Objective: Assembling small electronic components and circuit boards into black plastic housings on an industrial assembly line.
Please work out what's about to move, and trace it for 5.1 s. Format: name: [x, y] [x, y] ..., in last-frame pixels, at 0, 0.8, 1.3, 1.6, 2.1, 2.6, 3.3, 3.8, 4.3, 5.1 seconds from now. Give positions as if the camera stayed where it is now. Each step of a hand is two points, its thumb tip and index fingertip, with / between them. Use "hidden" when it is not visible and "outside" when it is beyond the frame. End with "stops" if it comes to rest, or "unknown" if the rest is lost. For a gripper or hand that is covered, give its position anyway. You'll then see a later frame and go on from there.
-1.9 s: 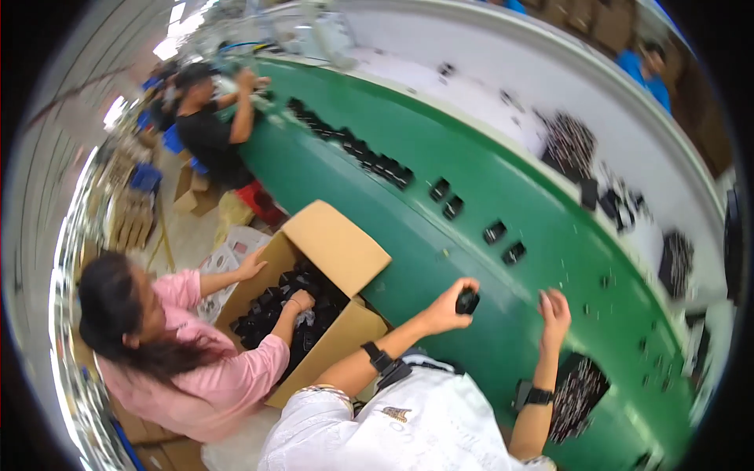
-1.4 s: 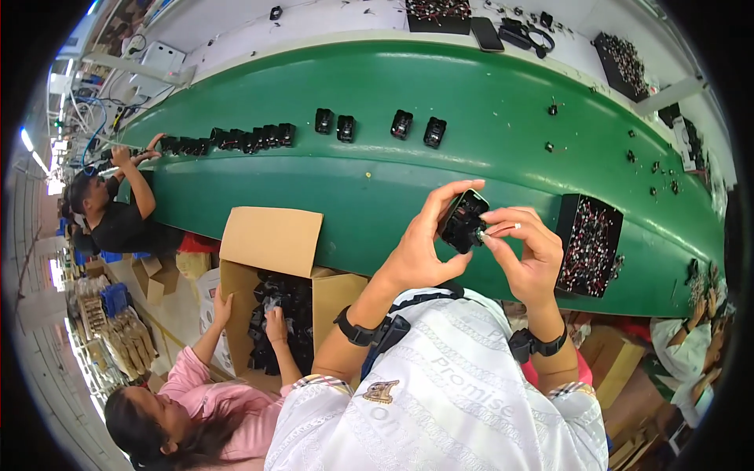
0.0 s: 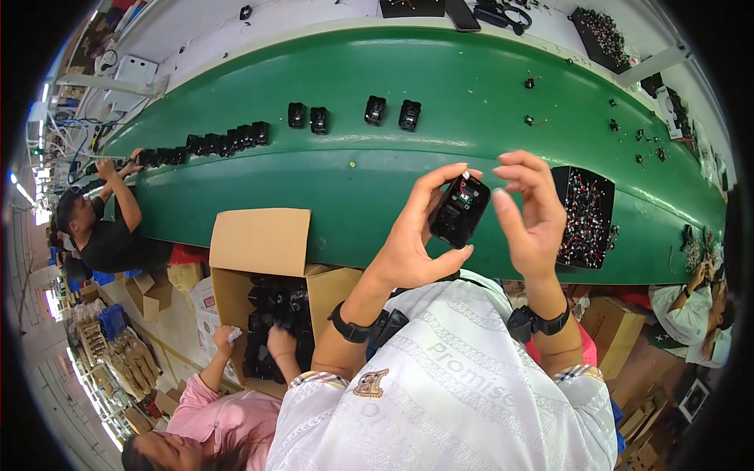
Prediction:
black plastic housing: [459, 211] [439, 202] [428, 180] [426, 176] [449, 125] [435, 119] stops
black plastic housing: hidden hidden hidden hidden hidden hidden hidden [335, 212] [480, 208] [491, 209]
small wired circuit board: [464, 200] [438, 206] hidden hidden hidden hidden hidden hidden hidden hidden
small wired circuit board: [529, 120] [529, 120] [529, 120] [529, 120] [529, 120] [529, 120] [521, 124] [488, 165] [491, 210] [501, 227]
left hand: [467, 249]/[461, 166] [433, 238]/[452, 174] [417, 174]/[437, 169] [419, 152]/[449, 172] [324, 209]/[335, 206] [310, 276]/[320, 275] [291, 293]/[287, 292] [352, 227]/[336, 221] [489, 237]/[481, 172] [502, 241]/[492, 176]
right hand: [498, 198]/[501, 170] [471, 220]/[460, 165] [449, 206]/[445, 182] [446, 201]/[450, 190] [446, 147]/[456, 136] [439, 137]/[444, 121] [523, 127]/[525, 126] [497, 160]/[505, 175] [499, 214]/[508, 205] [508, 224]/[516, 216]

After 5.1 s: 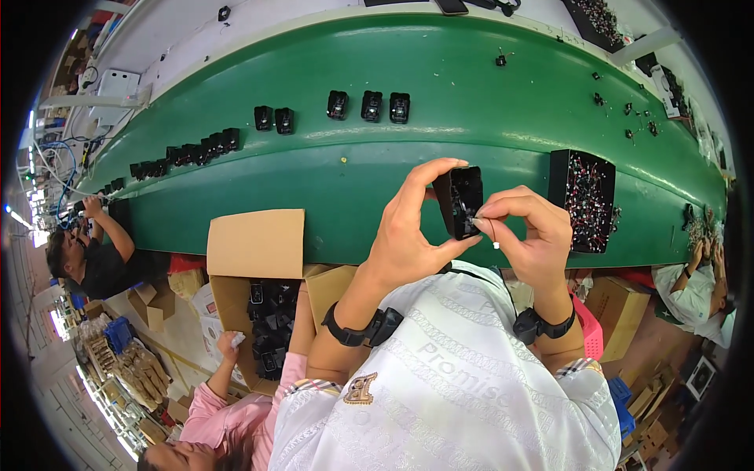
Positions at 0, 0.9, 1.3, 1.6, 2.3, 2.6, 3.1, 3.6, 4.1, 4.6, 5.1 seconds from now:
black plastic housing: [459, 201] [471, 198] [476, 196] [477, 195] [505, 220] [510, 221] [501, 213] [498, 202] [477, 165] [454, 105] [432, 101]
small wired circuit board: [471, 223] [499, 205] [498, 213] [490, 212] [517, 235] [524, 234] [523, 227] [508, 202] hidden hidden hidden
left hand: [476, 238]/[456, 163] [487, 234]/[467, 158] [494, 230]/[474, 156] [491, 224]/[477, 159] [506, 259]/[518, 179] [511, 268]/[517, 178] [506, 264]/[511, 173] [499, 253]/[496, 156] [485, 194]/[474, 131] [344, 219]/[335, 206] [352, 218]/[349, 208]
right hand: [482, 218]/[489, 208] [504, 218]/[511, 216] [500, 220]/[508, 227] [492, 219]/[501, 214] [512, 242]/[516, 230] [518, 243]/[524, 236] [513, 237]/[519, 228] [510, 232]/[514, 209] [487, 200]/[485, 177] [455, 119]/[455, 107] [490, 67]/[498, 60]

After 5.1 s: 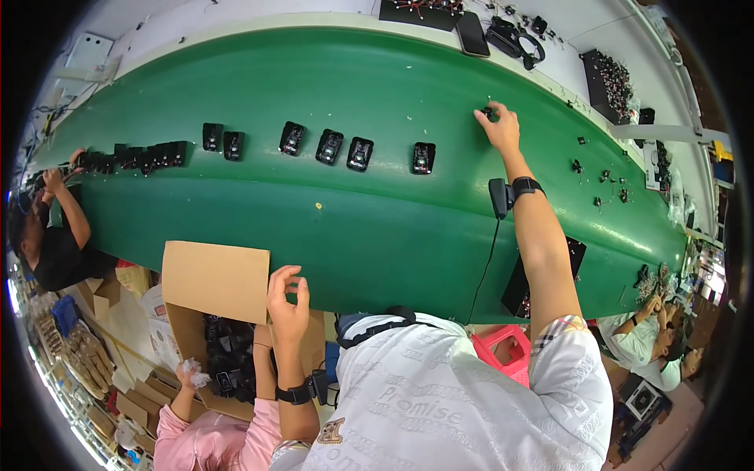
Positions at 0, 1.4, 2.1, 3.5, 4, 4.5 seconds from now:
black plastic housing: hidden hidden hidden [323, 263] [350, 277] [424, 366]
black plastic housing: hidden hidden hidden [336, 246] [364, 239] [364, 239]
small wired circuit board: [490, 113] [407, 266] [407, 281] [429, 261] [449, 269] [443, 340]
left hand: [302, 280]/[298, 269] [253, 351]/[250, 349] [278, 322]/[264, 313] [334, 259]/[313, 248] [320, 252]/[355, 251] [392, 298]/[434, 316]
right hand: [480, 114]/[491, 106] [404, 258]/[405, 254] [412, 271]/[408, 274] [431, 264]/[423, 246] [453, 270]/[453, 264] [449, 341]/[454, 338]

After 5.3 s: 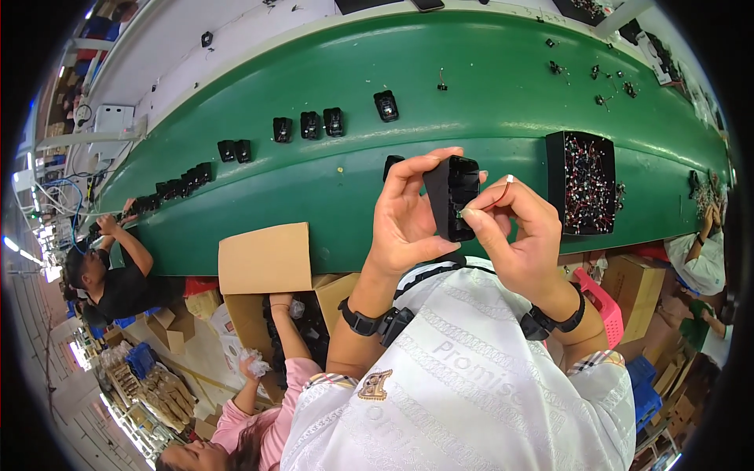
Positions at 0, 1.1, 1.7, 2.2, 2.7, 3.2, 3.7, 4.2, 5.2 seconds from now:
black plastic housing: [452, 198] [462, 193] [424, 106] [416, 113] stops
black plastic housing: [392, 166] [392, 166] [392, 166] [407, 160] [420, 163] [494, 204] [494, 254] [495, 247] [465, 187]
small wired circuit board: [442, 86] [442, 86] [442, 86] [446, 83] [480, 127] [507, 207] [501, 265] [501, 246] hidden
left hand: [459, 249]/[435, 158] [445, 235]/[443, 152] [406, 194]/[390, 172] [411, 187]/[408, 149] [435, 186]/[418, 145] [497, 241]/[490, 170] [466, 242]/[508, 234] [461, 196]/[504, 223] [475, 229]/[460, 152]
right hand: [470, 213]/[477, 212] [464, 233]/[466, 196] [435, 129]/[430, 114] [438, 86]/[453, 88] [485, 127]/[483, 124] [508, 209]/[514, 200] [504, 257]/[504, 250] [515, 240]/[510, 233] [483, 220]/[477, 198]

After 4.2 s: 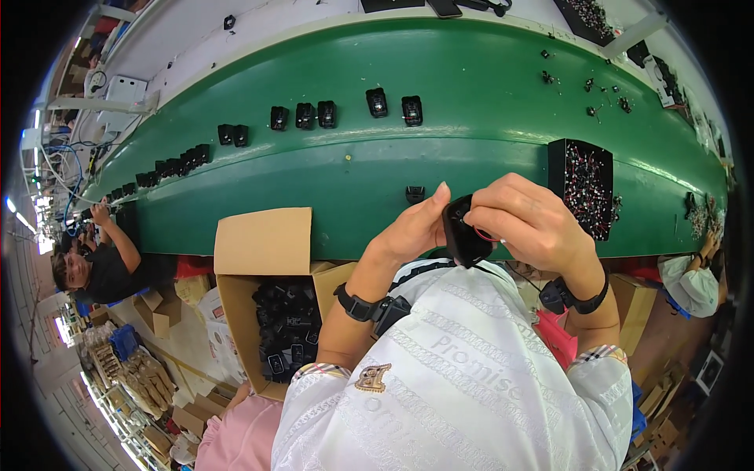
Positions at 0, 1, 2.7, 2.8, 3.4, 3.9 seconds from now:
black plastic housing: [467, 231] [437, 167] [392, 103] stops
black plastic housing: [415, 194] hidden [400, 208] [397, 212] [379, 211] [395, 204]
small wired circuit board: [547, 78] [547, 78] [547, 78] [547, 78] [505, 76] [494, 111]
left hand: [436, 180]/[481, 213] [448, 213]/[437, 137] [403, 224]/[395, 193] [399, 226]/[395, 199] [384, 209]/[389, 197] [402, 200]/[408, 191]
right hand: [488, 225]/[480, 214] [458, 206]/[452, 183] [421, 121]/[424, 104] [425, 120]/[428, 103] [504, 84]/[504, 71] [494, 98]/[485, 98]

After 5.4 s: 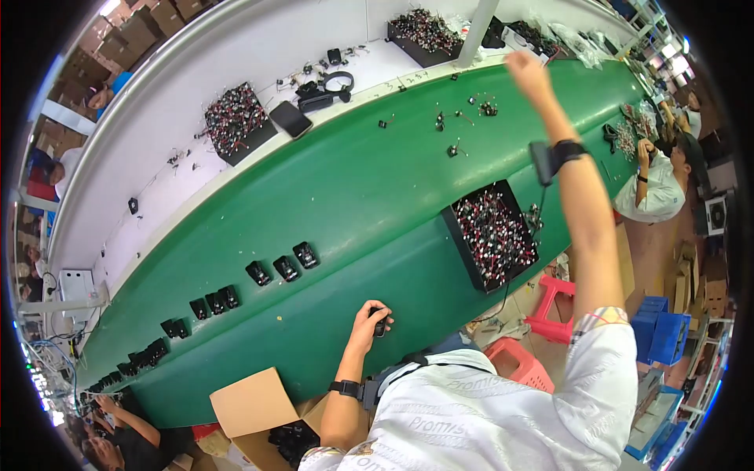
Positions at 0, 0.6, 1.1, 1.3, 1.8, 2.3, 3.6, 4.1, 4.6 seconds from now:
black plastic housing: [379, 321] [369, 253] hidden hidden hidden hidden [335, 273] [329, 340] [319, 365]
bunch of small wired circuit boards: [487, 110] [491, 112] hidden hidden hidden [560, 94] stops
small wired circuit board: hidden hidden hidden hidden hidden hidden [370, 185] [345, 320] [337, 349]
left hand: [385, 310]/[384, 308] [383, 244]/[373, 239] [426, 137]/[404, 107] [439, 137]/[425, 113] [412, 138]/[408, 130] [378, 143]/[371, 136] [344, 254]/[339, 255] [333, 324]/[338, 315] [331, 356]/[329, 345]
right hand: [505, 65]/[506, 60] [494, 101]/[498, 96] [455, 81]/[459, 74] [440, 86]/[441, 82] [411, 115]/[411, 112] [538, 84]/[548, 81] [370, 199]/[369, 190] [354, 321]/[349, 311] [344, 358]/[339, 346]

